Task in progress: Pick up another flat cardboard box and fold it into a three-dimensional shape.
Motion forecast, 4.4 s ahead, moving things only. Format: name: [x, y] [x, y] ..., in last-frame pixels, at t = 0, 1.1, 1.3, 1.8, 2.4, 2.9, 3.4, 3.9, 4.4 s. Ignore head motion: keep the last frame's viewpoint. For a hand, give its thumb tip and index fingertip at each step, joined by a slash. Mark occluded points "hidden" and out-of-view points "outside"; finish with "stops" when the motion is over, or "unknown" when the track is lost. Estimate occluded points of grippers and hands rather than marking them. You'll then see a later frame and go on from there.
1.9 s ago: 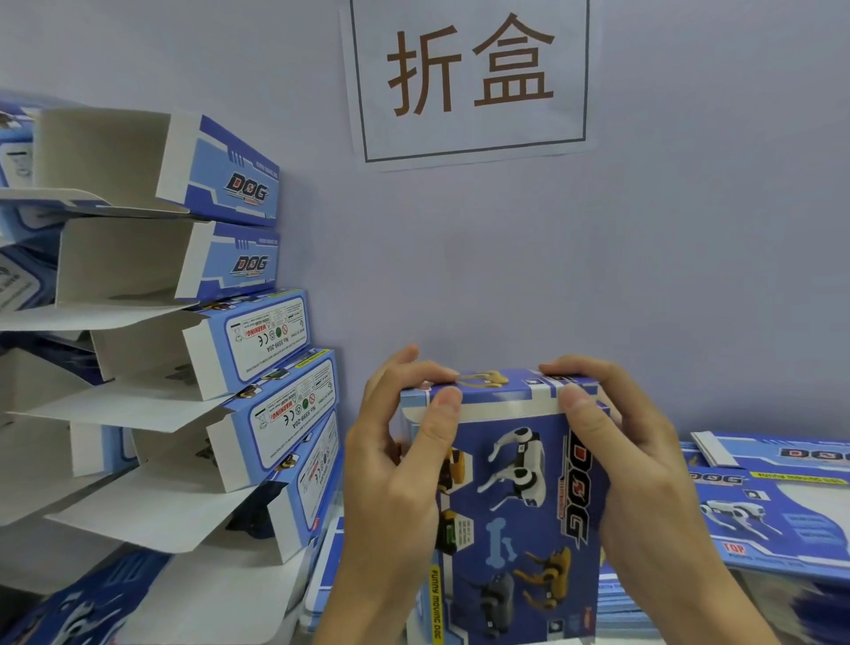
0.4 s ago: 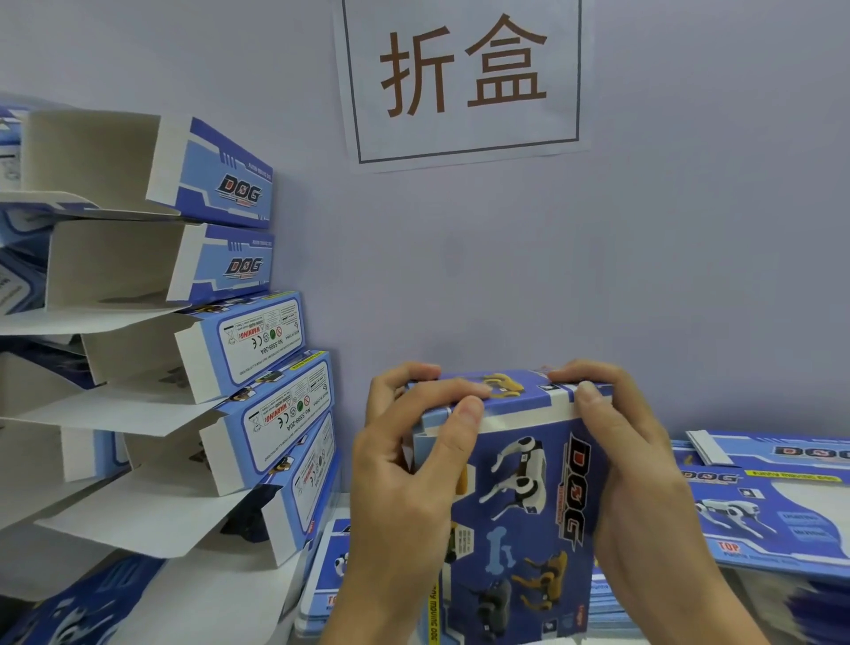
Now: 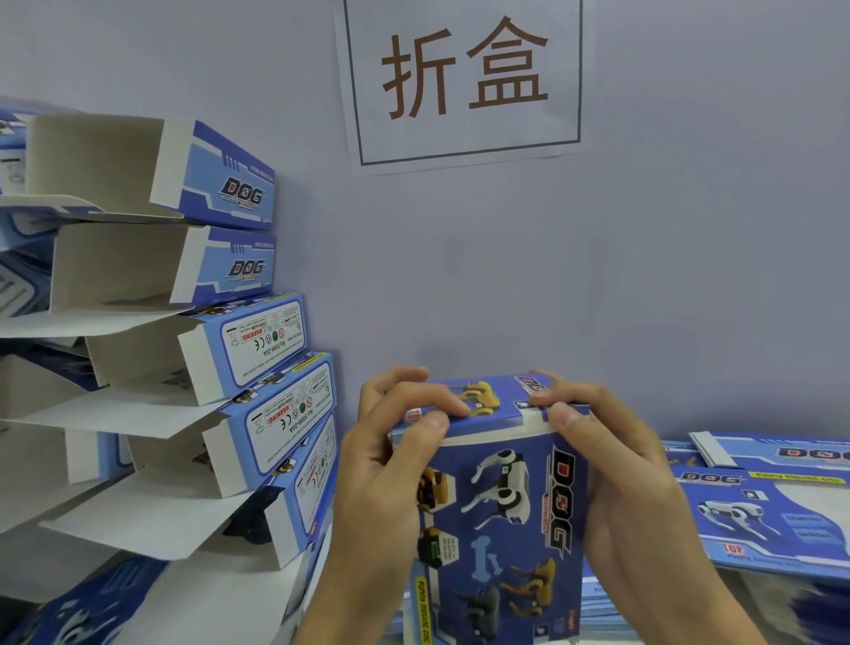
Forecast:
blue DOG toy cardboard box: [498, 512] [476, 483] [421, 420] [458, 370] [462, 545] [491, 570] [492, 578] [482, 559] [475, 586]
left hand: [451, 409]/[464, 411] [462, 427]/[444, 379] [340, 379]/[303, 350] [370, 404]/[386, 411] [419, 427]/[407, 389] [424, 432]/[450, 467] [417, 440]/[427, 425] [370, 412]/[402, 398] [420, 472]/[430, 441]
right hand: [557, 419]/[537, 417] [528, 399]/[537, 348] [541, 400]/[513, 401] [528, 413]/[573, 369] [503, 499]/[520, 399] [536, 437]/[490, 457] [511, 480]/[504, 475] [497, 484]/[535, 411] [524, 491]/[496, 496]

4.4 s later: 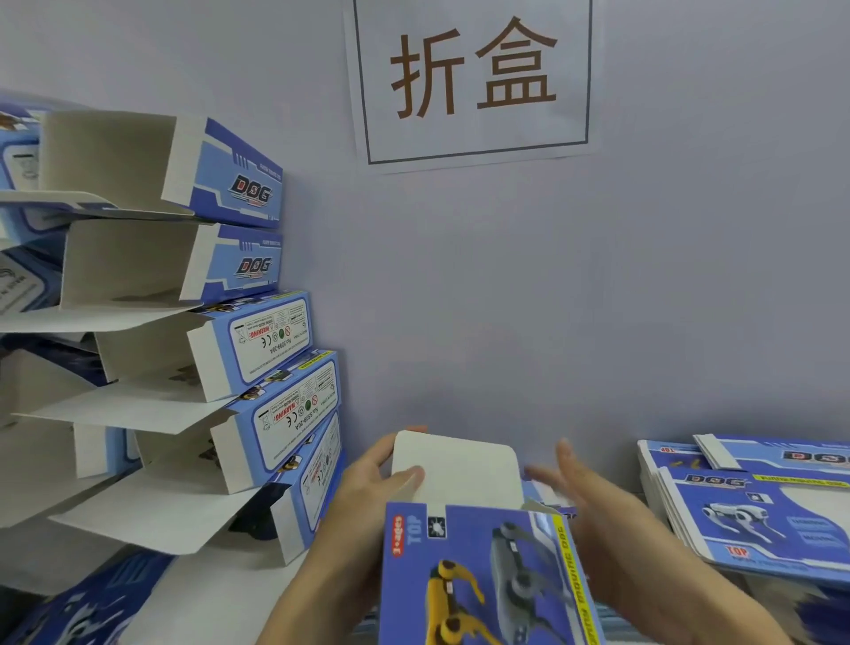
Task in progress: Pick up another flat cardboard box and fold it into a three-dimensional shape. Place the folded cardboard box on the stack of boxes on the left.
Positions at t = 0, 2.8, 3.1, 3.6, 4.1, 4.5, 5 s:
blue DOG toy cardboard box: [481, 585] hidden [129, 84] stops
blue DOG toy cardboard box: [503, 418] [503, 418] [503, 418] [503, 418] [474, 456] [482, 481] [526, 341]

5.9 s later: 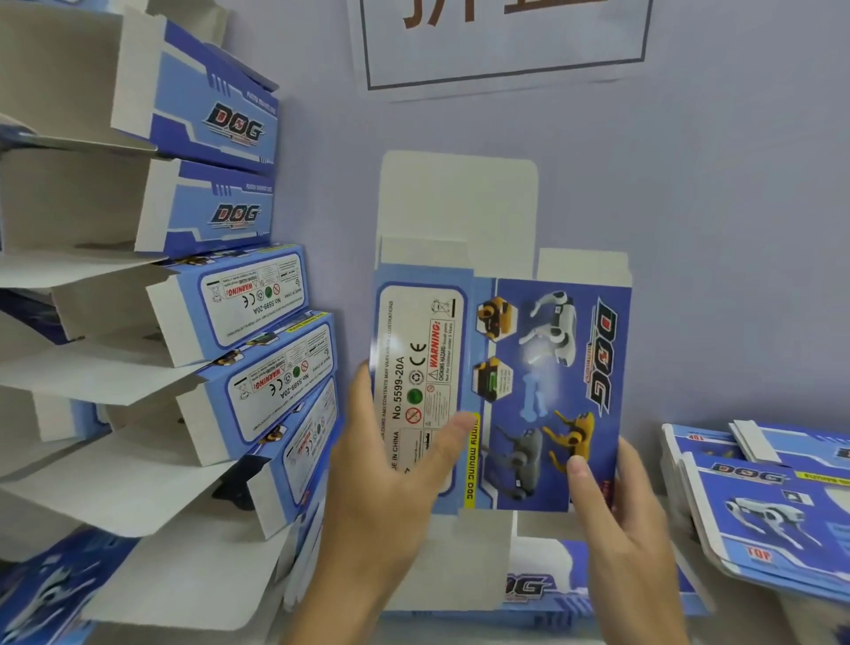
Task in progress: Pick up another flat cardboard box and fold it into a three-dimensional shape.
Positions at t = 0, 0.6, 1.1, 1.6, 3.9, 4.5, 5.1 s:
blue DOG toy cardboard box: [498, 392] [477, 407] [482, 442] [546, 520] [526, 576] [502, 568] [659, 462]
left hand: [469, 412]/[415, 346] [485, 444]/[447, 371] [454, 394]/[392, 320] [522, 433]/[450, 314] [454, 378]/[446, 321] [375, 363]/[420, 348] [380, 382]/[420, 376]
right hand: [579, 466]/[569, 432] [563, 458]/[553, 424] [542, 516]/[573, 375] [576, 434]/[684, 305] [603, 410]/[595, 336] [587, 444]/[566, 341] [801, 386]/[767, 346]

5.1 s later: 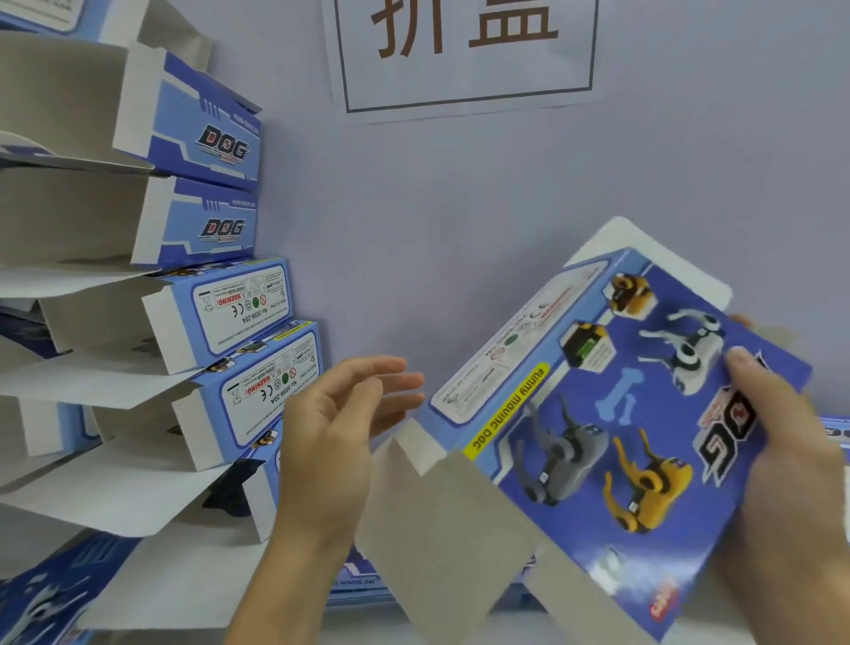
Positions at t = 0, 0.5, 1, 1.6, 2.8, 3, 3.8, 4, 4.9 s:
blue DOG toy cardboard box: [618, 426] [538, 544] [561, 585] [546, 598] [535, 539] [533, 527] [502, 457] [519, 463] [528, 523]
left hand: [371, 378]/[408, 369] [417, 412]/[425, 412] [469, 454]/[472, 456] [460, 463]/[455, 443] unknown
right hand: [727, 357]/[702, 328] [521, 427]/[490, 455] [537, 477]/[522, 479] [516, 483]/[501, 452] unknown

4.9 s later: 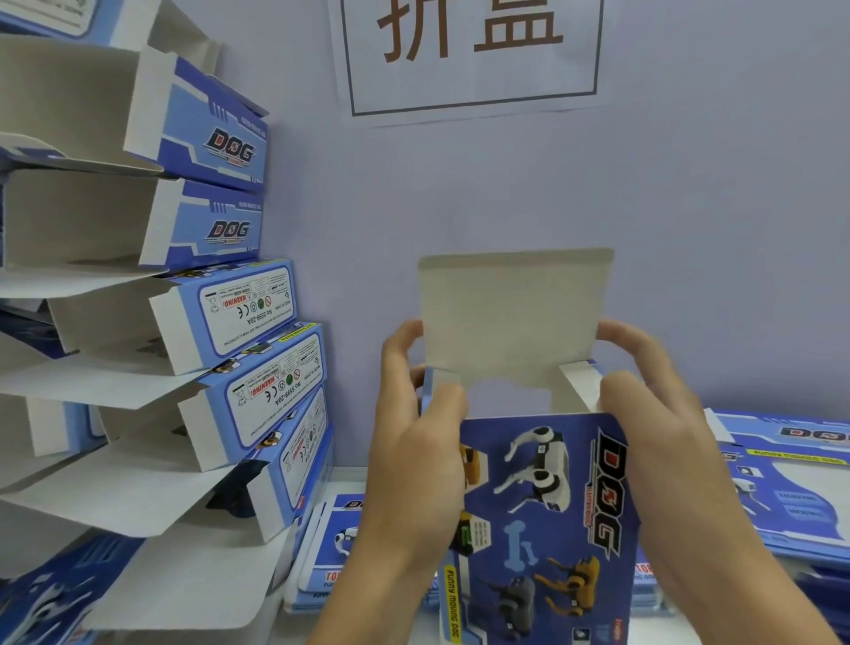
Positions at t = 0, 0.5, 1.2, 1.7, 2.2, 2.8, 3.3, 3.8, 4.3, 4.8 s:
blue DOG toy cardboard box: [534, 525] [525, 515] [519, 506] [519, 507] [514, 505] [512, 504] [513, 501] [497, 481] [396, 373] [481, 363]
left hand: [454, 372]/[448, 311] [467, 369]/[464, 359] [477, 382]/[472, 367] [482, 377]/[492, 391] [516, 426]/[498, 379] [520, 451]/[493, 411] [521, 434]/[499, 405] [490, 392]/[433, 311] [247, 358]/[267, 370] [386, 393]/[405, 404]
right hand: [603, 386]/[570, 325] [603, 382]/[541, 356] [577, 388]/[558, 369] [597, 379]/[557, 393] [562, 409]/[538, 375] [562, 442]/[549, 417] [567, 431]/[550, 400] [532, 383]/[550, 323] [426, 445]/[399, 504] [540, 401]/[589, 362]

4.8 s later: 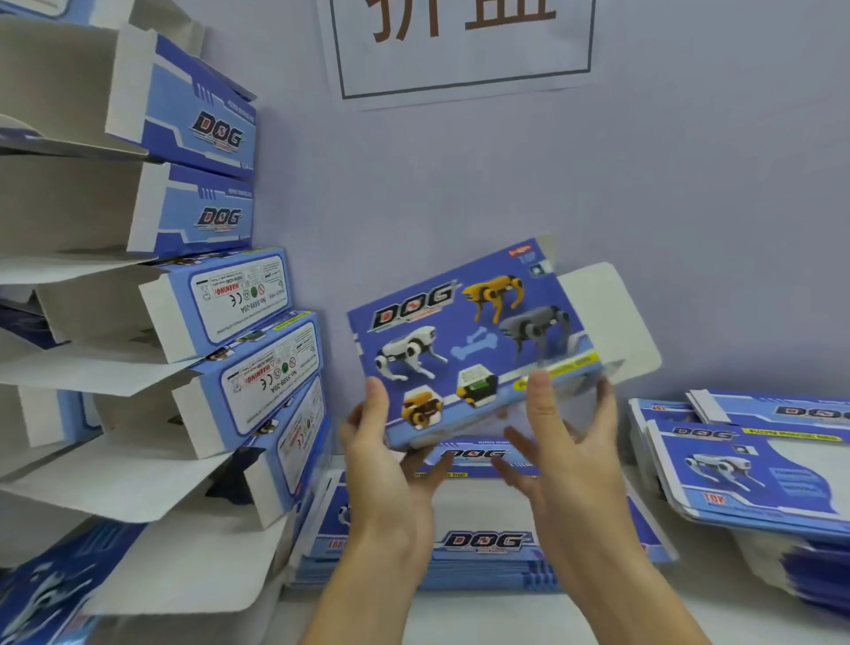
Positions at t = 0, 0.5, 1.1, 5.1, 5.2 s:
blue DOG toy cardboard box: [475, 346] [483, 443] [487, 526] [509, 559] [510, 558]
left hand: [381, 377]/[401, 390] [405, 371]/[399, 361] [460, 404]/[438, 381] [453, 468]/[458, 458] [452, 458]/[458, 440]
right hand: [535, 380]/[584, 343] [539, 442]/[555, 375] [530, 424]/[531, 397] [514, 483]/[502, 471] [519, 474]/[504, 457]

